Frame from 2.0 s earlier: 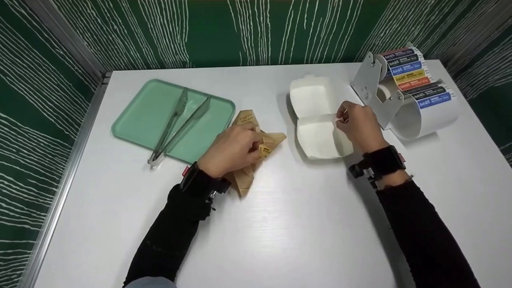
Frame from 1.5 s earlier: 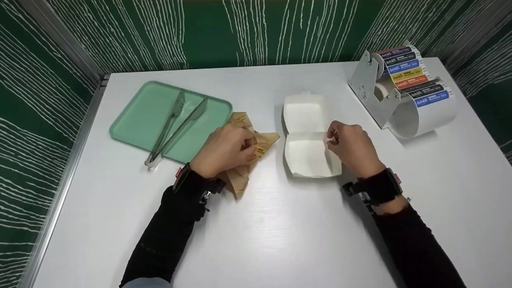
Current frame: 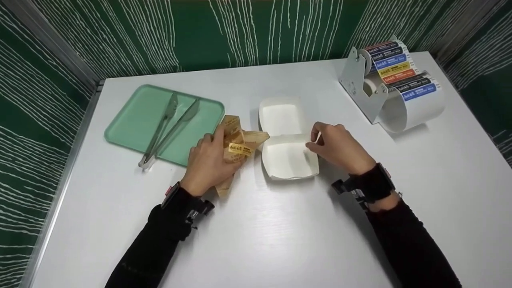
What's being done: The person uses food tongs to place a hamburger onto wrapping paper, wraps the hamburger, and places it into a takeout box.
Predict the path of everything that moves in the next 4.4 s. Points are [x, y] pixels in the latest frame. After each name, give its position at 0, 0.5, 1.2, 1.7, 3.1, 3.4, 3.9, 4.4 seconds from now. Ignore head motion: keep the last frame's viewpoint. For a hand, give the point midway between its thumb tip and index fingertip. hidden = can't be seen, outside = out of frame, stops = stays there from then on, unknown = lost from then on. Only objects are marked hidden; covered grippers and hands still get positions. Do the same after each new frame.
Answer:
hamburger wrapped in brown paper: [233, 151] [253, 145] [279, 163] stops
clamshell takeout burger box: [286, 141] [284, 138] [273, 135] stops
left hand: [246, 143] [269, 145] [291, 164] [292, 162] [294, 165] stops
right hand: [322, 144] [318, 146] [315, 134] [306, 141] [312, 159] [317, 177] [309, 170] [310, 173]

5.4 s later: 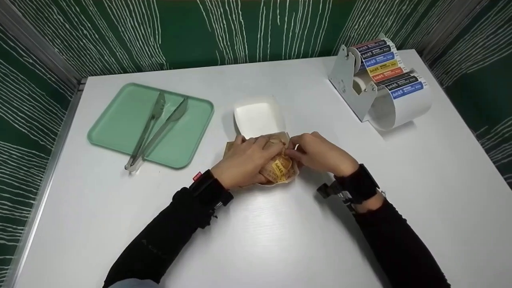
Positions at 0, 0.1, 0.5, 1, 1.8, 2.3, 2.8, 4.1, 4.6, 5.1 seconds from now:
hamburger wrapped in brown paper: [272, 162] [271, 162] [271, 161] [267, 159] [261, 158] [263, 157] [262, 155] [265, 157] stops
left hand: [289, 164] [289, 165] [287, 165] [282, 159] [251, 181] [263, 176] [259, 176] [252, 146] [264, 146] [262, 143]
right hand: [296, 155] [296, 155] [296, 153] [285, 159] [284, 158] [285, 161] stops

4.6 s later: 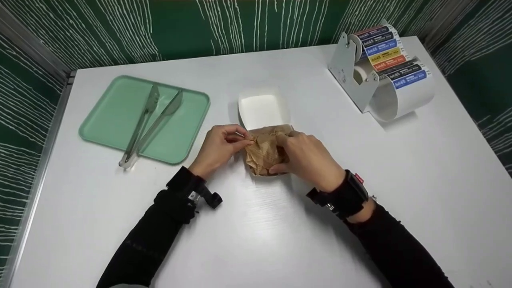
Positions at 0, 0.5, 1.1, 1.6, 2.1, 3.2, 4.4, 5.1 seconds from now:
hamburger wrapped in brown paper: [266, 151] [267, 151] [269, 151] [270, 150] [270, 151] [271, 152] [274, 155] [276, 155]
left hand: [262, 140] [260, 137] [262, 142] [262, 153] [263, 141] [267, 143] [265, 146] [270, 152]
right hand: [284, 158] [284, 159] [288, 162] [288, 163] [292, 155] [290, 149] [296, 152] [297, 154]

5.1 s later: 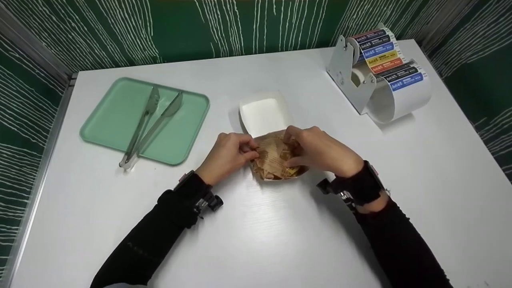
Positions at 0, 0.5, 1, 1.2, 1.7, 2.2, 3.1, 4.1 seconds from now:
clamshell takeout burger box: [269, 134] [269, 133] [268, 133] [267, 133] [268, 133] [269, 130] [278, 135] [279, 152]
left hand: [269, 153] [268, 154] [267, 155] [263, 148] [259, 121] [257, 112] [271, 110] [288, 165]
right hand: [296, 155] [291, 157] [279, 163] [282, 165] [283, 164] [288, 159] [332, 112] [294, 154]

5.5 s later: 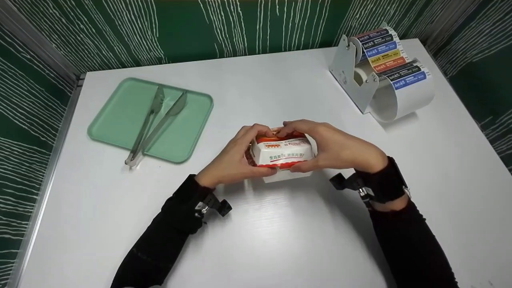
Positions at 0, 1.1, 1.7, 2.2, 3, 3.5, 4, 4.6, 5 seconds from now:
clamshell takeout burger box: [282, 153] [273, 150] [272, 149] [272, 148] [273, 152] [269, 147] [278, 130] [286, 126] [282, 132]
left hand: [285, 152] [276, 143] [272, 140] [271, 139] [273, 142] [270, 138] [266, 137] [273, 133] [271, 135]
right hand: [295, 153] [288, 145] [293, 147] [295, 145] [290, 148] [283, 157] [293, 141] stops

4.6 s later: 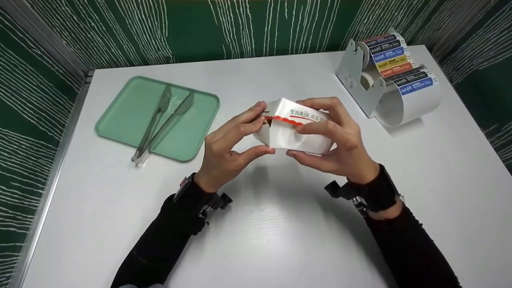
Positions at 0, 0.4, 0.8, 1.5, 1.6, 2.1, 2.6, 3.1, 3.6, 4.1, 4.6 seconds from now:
clamshell takeout burger box: [294, 127] [291, 132] [289, 138] [286, 143] [286, 142] [278, 142] [276, 127] [273, 123] [271, 127] stops
left hand: [281, 134] [280, 135] [289, 140] [285, 143] [283, 139] [275, 137] [270, 127] [268, 127] [266, 134] [259, 124] [259, 126]
right hand: [305, 140] [305, 143] [297, 149] [298, 152] [298, 150] [300, 139] [304, 130] [296, 131] [293, 134] [297, 126] [296, 128]

